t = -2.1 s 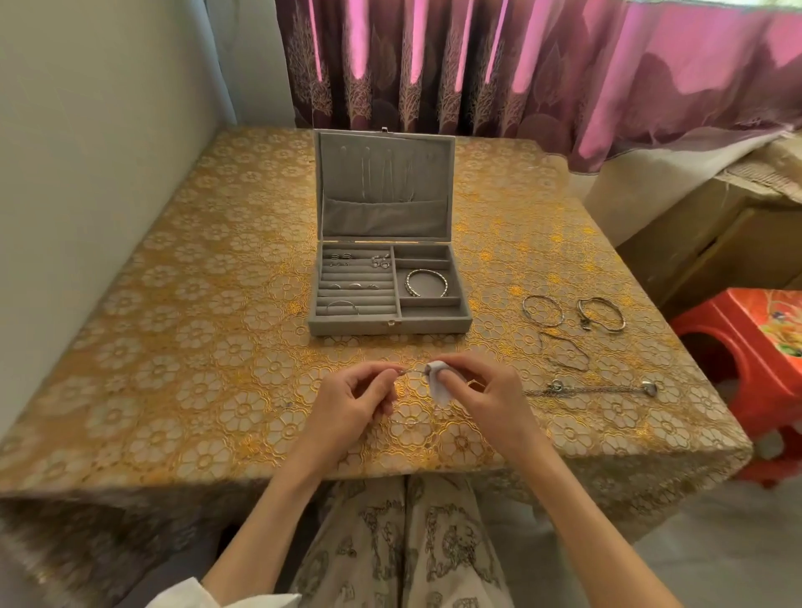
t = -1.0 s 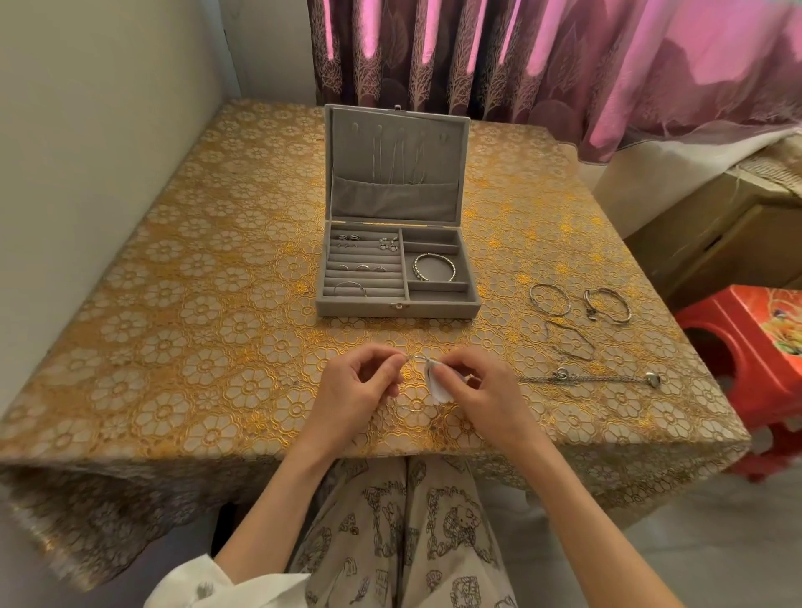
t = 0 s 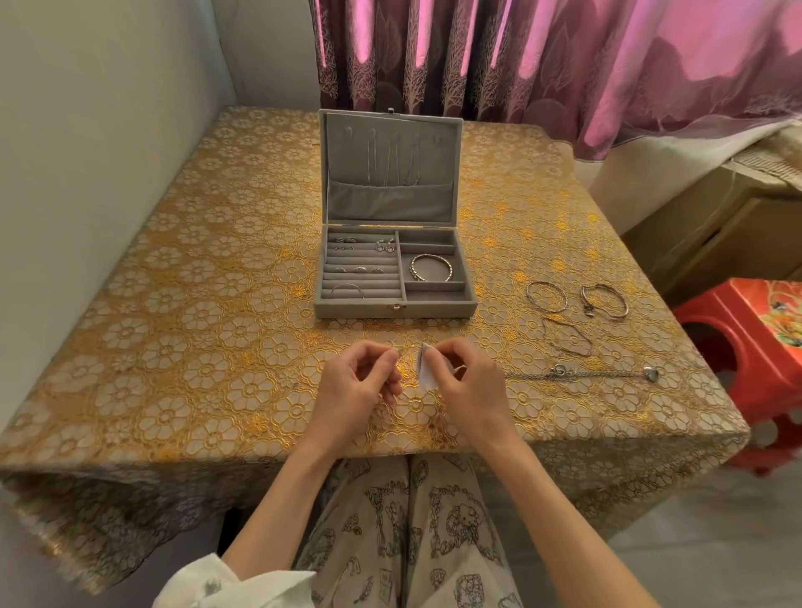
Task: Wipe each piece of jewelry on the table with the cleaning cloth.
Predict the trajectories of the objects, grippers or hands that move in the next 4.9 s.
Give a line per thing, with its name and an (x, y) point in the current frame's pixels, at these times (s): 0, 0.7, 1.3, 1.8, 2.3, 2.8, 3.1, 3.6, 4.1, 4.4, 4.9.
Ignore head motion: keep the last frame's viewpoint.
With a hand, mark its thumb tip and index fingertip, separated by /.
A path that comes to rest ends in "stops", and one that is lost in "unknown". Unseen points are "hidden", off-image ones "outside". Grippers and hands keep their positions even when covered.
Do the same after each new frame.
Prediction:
small white cleaning cloth: (426, 367) (445, 378) (430, 380) (419, 367) (450, 355) (493, 308) (493, 309) (493, 310) (512, 294) (599, 295) (602, 323)
thin silver bangle: (407, 364) (418, 367) (407, 364) (403, 350) (401, 340) (428, 250) (431, 258) (429, 268) stops
left hand: (397, 355)/(402, 358) (405, 357)/(411, 351) (388, 353)/(395, 345) (381, 349)/(386, 333) (377, 340)/(380, 332) (406, 234)/(414, 230) (420, 237)/(419, 239) (417, 247)/(413, 245) (474, 277)/(483, 266) (542, 325)/(554, 313) (564, 338)/(558, 336)
right hand: (423, 348)/(423, 357) (430, 360)/(428, 369) (429, 359)/(427, 379) (423, 351)/(417, 367) (458, 343)/(445, 355) (500, 295)/(495, 304) (499, 297)/(495, 304) (499, 296)/(495, 305) (519, 285)/(507, 291) (610, 286)/(595, 289) (616, 314)/(603, 313)

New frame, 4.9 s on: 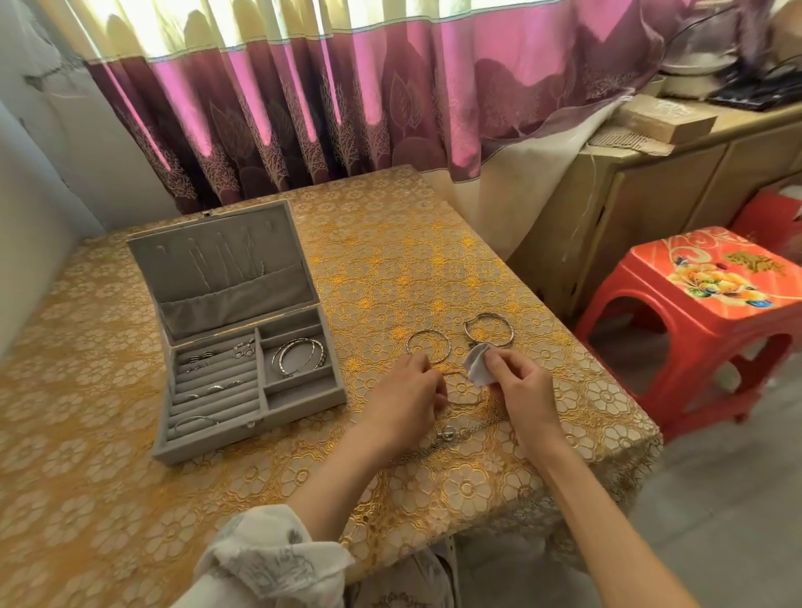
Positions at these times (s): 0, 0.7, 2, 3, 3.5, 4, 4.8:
small white cleaning cloth: (477, 365) (392, 408) (278, 500) (292, 525) (310, 530) (297, 533) (309, 487)
thin chain bracelet: (461, 389) (369, 407) (282, 465) (280, 501) (262, 489) (275, 502) (280, 505)
left hand: (448, 392)/(446, 389) (355, 396)/(361, 398) (269, 462)/(282, 469) (268, 515)/(283, 511) (199, 490)/(200, 502) (246, 519)/(253, 554) (257, 493)/(278, 502)
right hand: (487, 351)/(474, 354) (395, 396)/(386, 392) (270, 476)/(269, 469) (268, 507)/(281, 499) (303, 505)/(293, 518) (286, 504)/(281, 519) (305, 459)/(298, 476)

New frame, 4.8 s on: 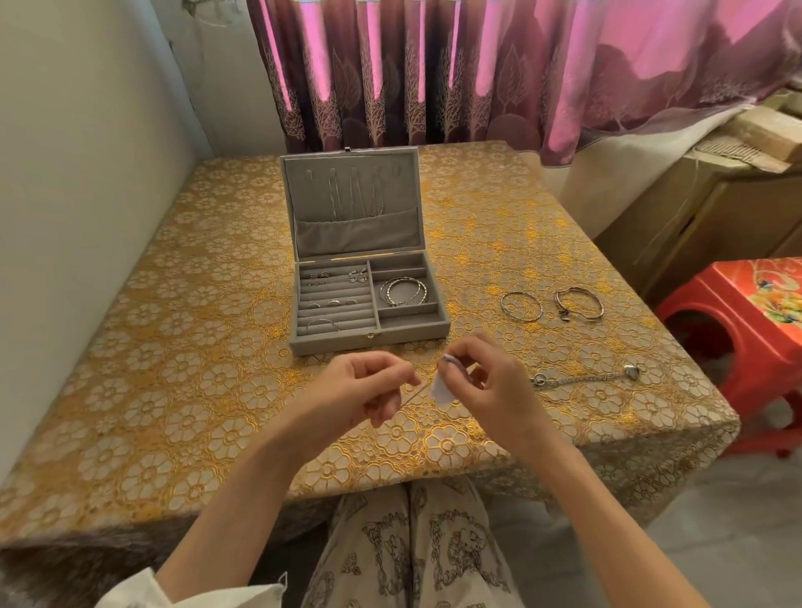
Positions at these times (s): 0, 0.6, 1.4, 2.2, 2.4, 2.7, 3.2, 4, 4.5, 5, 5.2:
small white cleaning cloth: (444, 384) (461, 321) (466, 304) (467, 305) (476, 292) (542, 298) (560, 321) (482, 339) (437, 376) (441, 384) (442, 390)
thin chain bracelet: (417, 392) (417, 278) (403, 250) hidden hidden hidden hidden hidden hidden hidden hidden
thin twisted silver bangle: (521, 307) (521, 307) (521, 307) (521, 307) (521, 307) (521, 307) (521, 307) (454, 346) (421, 379) (416, 379) (414, 378)
left hand: (413, 374)/(424, 387) (420, 244)/(424, 255) (411, 222)/(413, 224) (391, 251)/(397, 246) (431, 259)/(438, 249) (512, 305)/(522, 294) (519, 312)/(523, 313) (466, 324)/(477, 324) (420, 357)/(428, 353) (404, 356)/(410, 353) (396, 358)/(404, 354)
right hand: (437, 363)/(441, 370) (459, 305)/(457, 310) (467, 291)/(468, 294) (466, 291)/(466, 294) (477, 280)/(475, 278) (549, 282)/(543, 278) (571, 314)/(569, 311) (472, 332)/(477, 322) (422, 358)/(420, 353) (432, 363)/(432, 367) (434, 372)/(434, 375)

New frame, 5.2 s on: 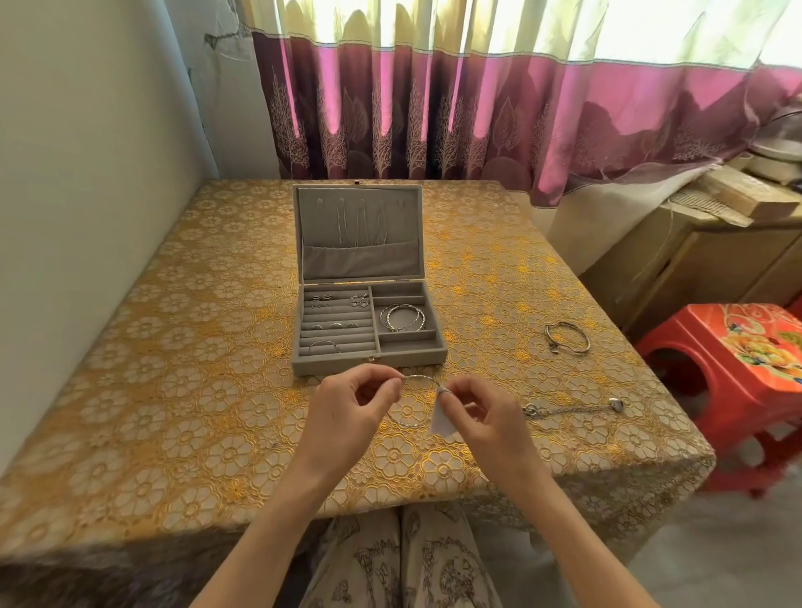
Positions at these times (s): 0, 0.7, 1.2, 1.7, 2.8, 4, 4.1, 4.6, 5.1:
small white cleaning cloth: (442, 414) (433, 408) (421, 427) (429, 426) (444, 414) (479, 356) (480, 356) (478, 358) (492, 350)
thin twisted silver bangle: (416, 401) (406, 398) (402, 411) (407, 412) (421, 406) (403, 312) (404, 314) stops
left hand: (401, 381)/(409, 377) (391, 374)/(397, 373) (403, 393)/(416, 369) (391, 390)/(405, 390) (399, 389)/(404, 395) (394, 296)/(393, 296) (395, 300)/(392, 299) (393, 307)/(391, 300) (417, 304)/(417, 292)
right hand: (436, 396)/(436, 399) (430, 389)/(417, 401) (410, 400)/(408, 413) (426, 408)/(414, 421) (445, 401)/(436, 409) (479, 339)/(479, 349) (479, 338)/(478, 348) (478, 339)/(476, 349) (494, 330)/(486, 341)

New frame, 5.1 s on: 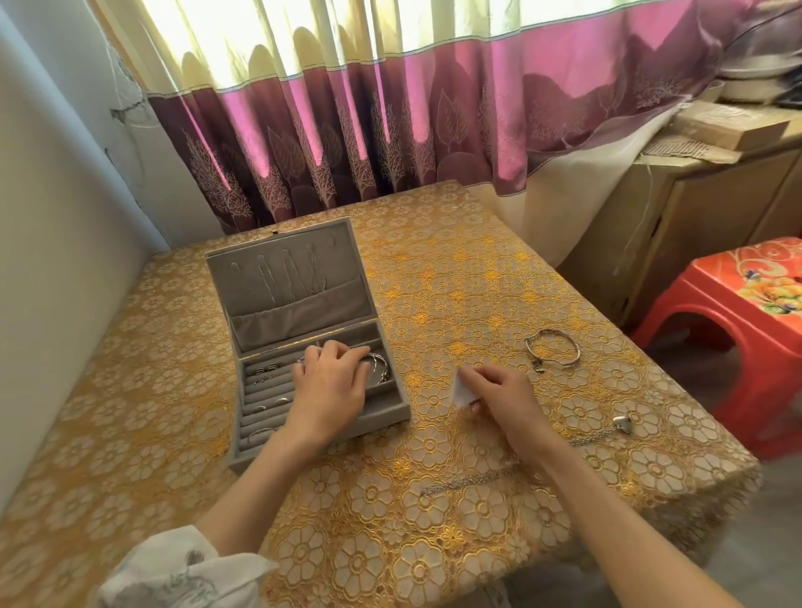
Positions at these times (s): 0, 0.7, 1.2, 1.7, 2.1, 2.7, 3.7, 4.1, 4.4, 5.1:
small white cleaning cloth: (462, 390) (493, 402) (521, 412) (398, 505) (361, 502) (333, 501) (349, 484) (326, 520) (315, 503) (314, 488)
silver bangle with charm: (553, 349) (551, 347) (487, 384) (327, 505) (327, 532) (319, 525) (311, 506) (312, 502) (300, 493) (295, 515)
left hand: (365, 357)/(366, 340) (492, 418)/(490, 379) (473, 411)/(451, 359) (298, 488)/(317, 485) (310, 502)/(325, 504) (296, 495)/(316, 505) (285, 493)/(303, 494) (282, 493)/(302, 488) (272, 491)/(295, 489) (266, 492)/(290, 521)
right hand: (460, 367)/(454, 380) (562, 356)/(557, 356) (504, 385)/(501, 399) (386, 480)/(368, 478) (355, 476)/(352, 477) (332, 480)/(339, 485) (353, 470)/(348, 473) (334, 487)/(331, 494) (325, 474)/(323, 488) (305, 472)/(318, 466)

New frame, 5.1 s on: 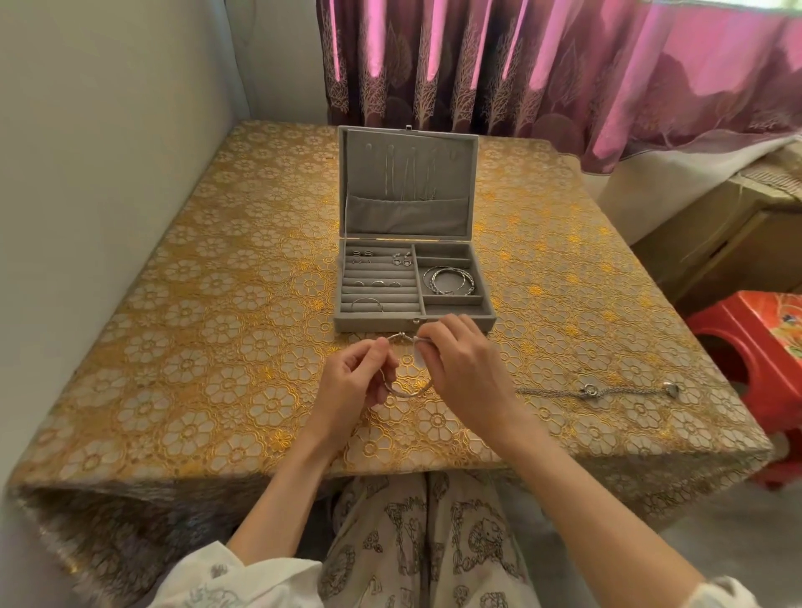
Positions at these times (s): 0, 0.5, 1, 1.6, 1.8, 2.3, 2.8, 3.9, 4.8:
small white cleaning cloth: (420, 352) (416, 360) (417, 345) (411, 346) (410, 353) (412, 347) (401, 358) (432, 389) (440, 389)
silver bangle with charm: (406, 366) (403, 363) (408, 360) (404, 359) (400, 354) (403, 352) (387, 338) (410, 403) (412, 400)
left hand: (387, 341)/(401, 369) (382, 341)/(392, 371) (387, 341)/(398, 369) (384, 344)/(394, 371) (379, 341)/(390, 366) (381, 341)/(389, 369) (361, 336)/(377, 353) (413, 370)/(422, 368) (411, 366)/(423, 369)
right hand: (421, 335)/(422, 338) (426, 344)/(423, 349) (418, 331)/(420, 334) (412, 335)/(414, 332) (418, 337)/(416, 337) (418, 331)/(418, 329) (410, 347)/(405, 344) (422, 379)/(412, 392) (429, 366)/(416, 378)

